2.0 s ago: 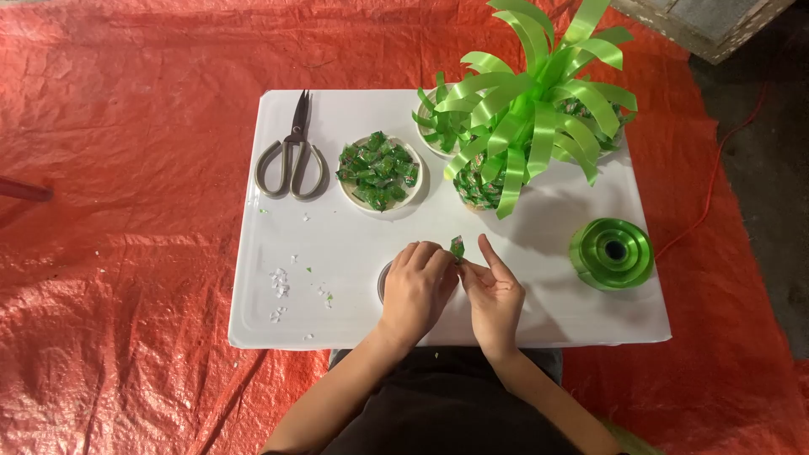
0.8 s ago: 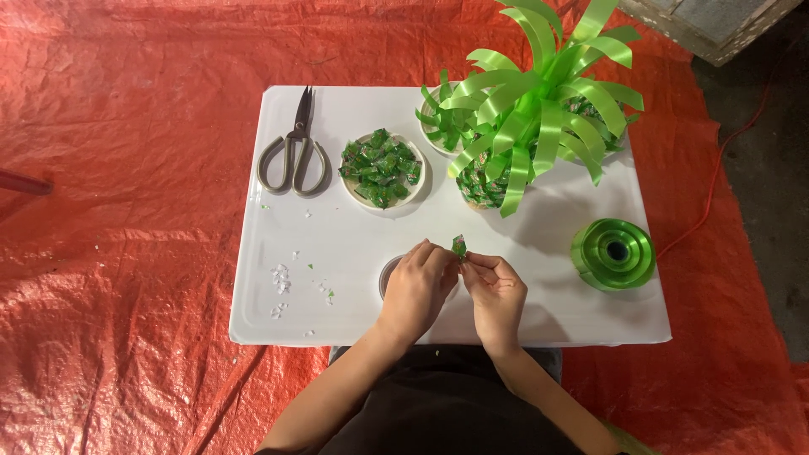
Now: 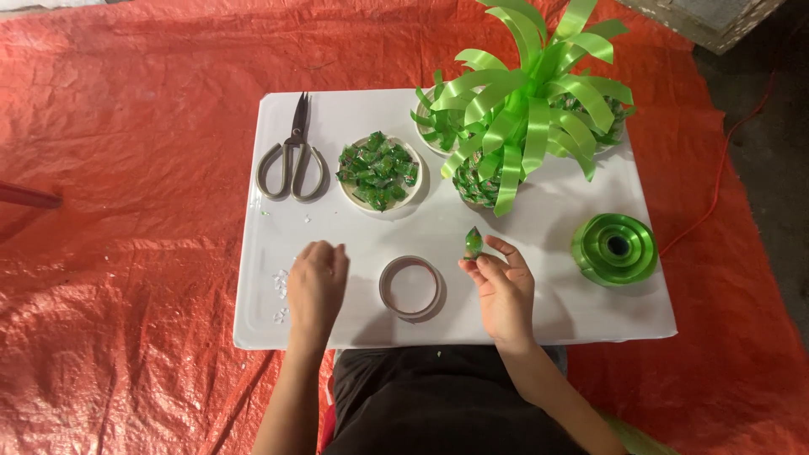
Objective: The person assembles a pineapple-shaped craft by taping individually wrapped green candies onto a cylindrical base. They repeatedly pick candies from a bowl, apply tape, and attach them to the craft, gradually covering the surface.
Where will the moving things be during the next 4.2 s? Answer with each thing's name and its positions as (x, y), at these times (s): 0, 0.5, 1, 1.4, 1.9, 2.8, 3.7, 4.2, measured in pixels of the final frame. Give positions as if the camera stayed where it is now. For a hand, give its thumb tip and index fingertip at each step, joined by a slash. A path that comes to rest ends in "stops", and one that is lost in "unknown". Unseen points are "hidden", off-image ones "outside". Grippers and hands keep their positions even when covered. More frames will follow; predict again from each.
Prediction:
pineapple craft of green candies with ribbon leaves: (501, 147) (501, 147) (501, 147) (501, 147) (501, 145) (523, 140) (545, 127) (531, 132)
green wrapped candy: (473, 243) (438, 287) (427, 281) (437, 222) (461, 202) (462, 191) (442, 183) (435, 173)
left hand: (338, 250)/(333, 268) (437, 294)/(445, 275) (424, 291)/(425, 278) (437, 229)/(435, 218) (460, 211)/(459, 199) (458, 196)/(454, 183) (438, 179)/(437, 175) (431, 173)/(428, 164)
right hand: (480, 259)/(486, 240) (446, 293)/(440, 273) (445, 291)/(434, 263) (485, 235)/(550, 164) (486, 195)/(539, 120) (530, 151)/(536, 142) (565, 140)/(535, 141) (548, 150)/(527, 145)

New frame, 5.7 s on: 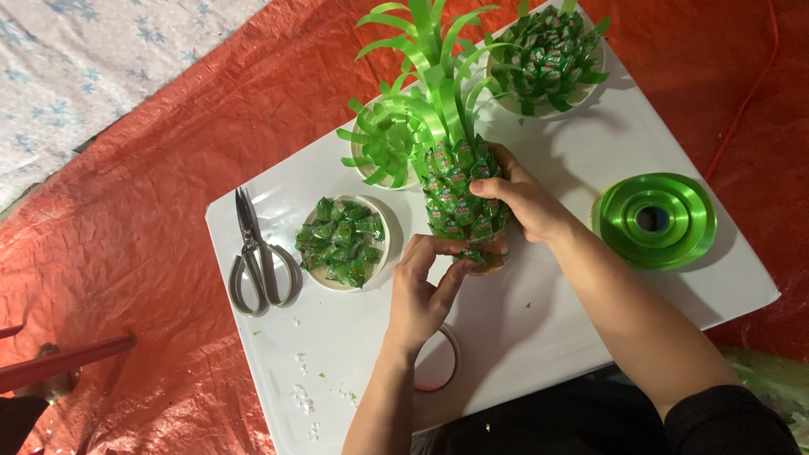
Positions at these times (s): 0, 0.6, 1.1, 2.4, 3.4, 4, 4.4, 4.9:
pineapple craft of green candies with ribbon leaves: (456, 164) (457, 164) (459, 168) (462, 170) (444, 178) (497, 151) (496, 157) (468, 174)
left hand: (467, 259)/(462, 252) (472, 256)/(463, 250) (466, 250)/(454, 236) (480, 268)/(431, 255) (481, 272)/(422, 253) (433, 254)/(407, 220) (392, 238)/(372, 212) (380, 237)/(369, 212)
right hand: (470, 189)/(470, 149) (471, 186)/(470, 155) (468, 193)/(469, 156) (483, 175)/(474, 139) (484, 178)/(463, 165) (540, 169)/(502, 152) (525, 177)/(512, 105) (524, 183)/(521, 126)

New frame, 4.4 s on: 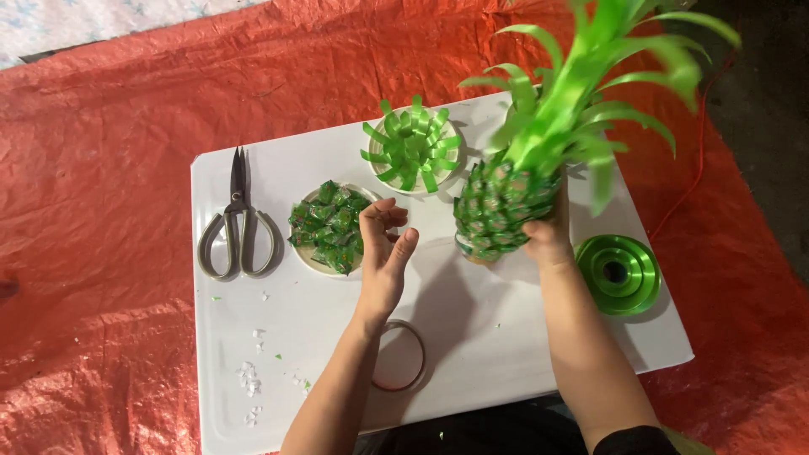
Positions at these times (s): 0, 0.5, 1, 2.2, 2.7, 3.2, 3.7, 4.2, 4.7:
pineapple craft of green candies with ribbon leaves: (521, 182) (492, 190) (506, 199) stops
green wrapped candy: hidden hidden hidden hidden (293, 208) (362, 224) (392, 245) (393, 245) (398, 250)
left hand: (412, 229)/(391, 201) (400, 225)/(389, 201) (338, 215)/(329, 196) (347, 228)/(330, 218) (293, 215)/(291, 206) (353, 228)/(352, 218) (390, 251)/(382, 243) (380, 242)/(386, 243) (288, 222)/(289, 208)
right hand: (532, 208)/(535, 146) (530, 213)/(538, 165) (562, 240)/(573, 205) (386, 259)/(380, 255) (388, 256)/(384, 254) (378, 264)/(384, 236) (388, 256)/(392, 247) (394, 253)/(392, 246) (403, 252)/(391, 245)

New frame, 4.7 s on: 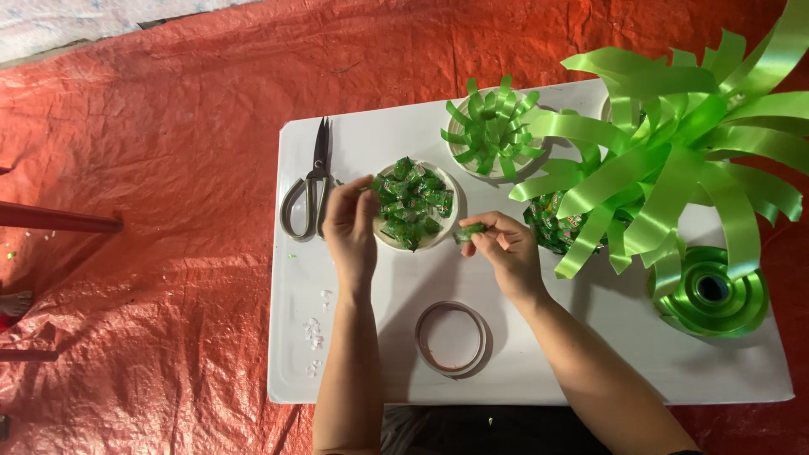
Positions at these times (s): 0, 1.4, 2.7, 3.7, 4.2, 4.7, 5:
green wrapped candy: hidden hidden hidden (421, 201) (464, 230) (453, 237) (453, 241)
left hand: (367, 191)/(369, 179) (351, 195)/(347, 180) (372, 206)/(385, 177) (411, 210)/(407, 196) (395, 203)/(396, 189) (446, 238)/(448, 220) (447, 237)/(447, 230)
right hand: (473, 235)/(462, 227) (447, 246)/(440, 231) (446, 248)/(439, 238) (448, 244)/(446, 219) (465, 235)/(455, 218) (452, 245)/(453, 228) (452, 249)/(457, 236)

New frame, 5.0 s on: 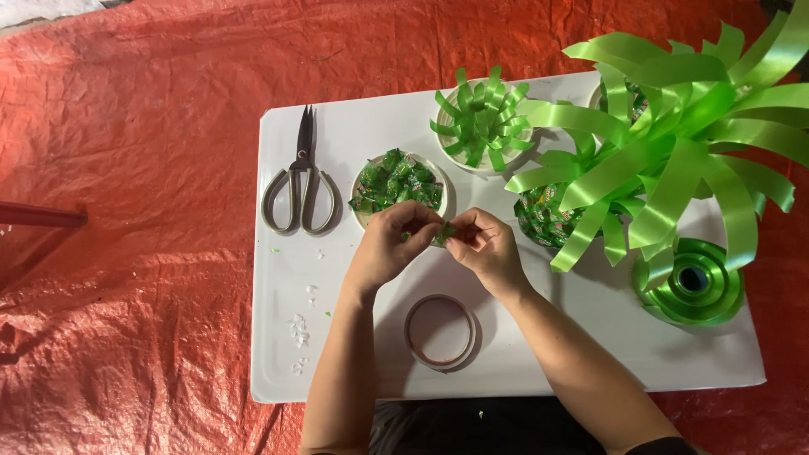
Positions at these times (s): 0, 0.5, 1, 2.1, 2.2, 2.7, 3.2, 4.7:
left hand: (438, 229)/(438, 223) (442, 225)/(442, 232) (444, 223)/(447, 226) (443, 220)/(442, 225) (443, 220)/(442, 224) (452, 224)/(449, 229) (451, 228)/(448, 233) (432, 210)/(444, 214)
right hand: (442, 241)/(447, 228) (454, 237)/(455, 231) (461, 228)/(455, 224) (452, 229)/(451, 220) (452, 229)/(451, 222) (463, 222)/(463, 228) (454, 226)/(462, 234) (456, 221)/(453, 224)

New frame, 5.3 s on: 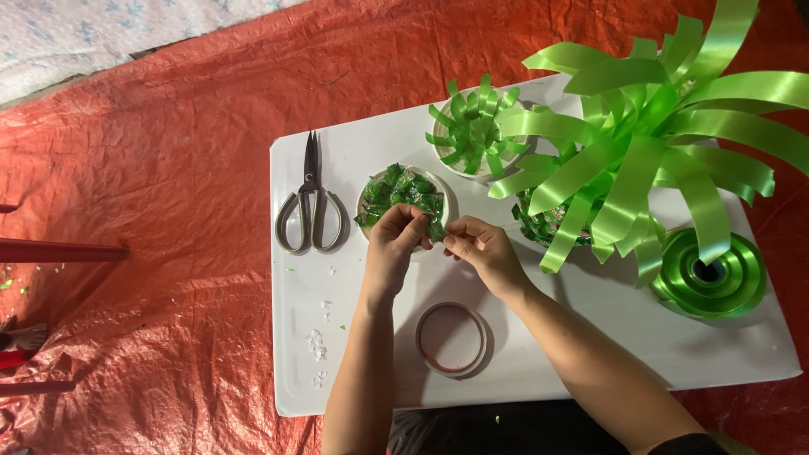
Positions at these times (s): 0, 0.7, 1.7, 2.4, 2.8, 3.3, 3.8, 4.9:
pineapple craft of green candies with ribbon leaves: (579, 185) (579, 185) (579, 185) (579, 189) (585, 156) (572, 171) (560, 175) (564, 173)
green wrapped candy: (436, 231) (452, 231) (411, 208) (414, 212) (418, 212) (430, 211) (525, 239) (547, 253)
left hand: (425, 219)/(425, 217) (453, 236)/(452, 230) (403, 210)/(405, 206) (405, 212)/(407, 208) (410, 215)/(413, 211) (423, 220)/(423, 213) (527, 247)/(516, 234) (544, 256)/(534, 246)
right hand: (444, 239)/(440, 239) (450, 243)/(445, 253) (523, 353)/(533, 349) (551, 244)/(588, 167) (556, 189)/(639, 107) (563, 192)/(587, 132) (550, 203)/(560, 159) (548, 198)/(565, 165)

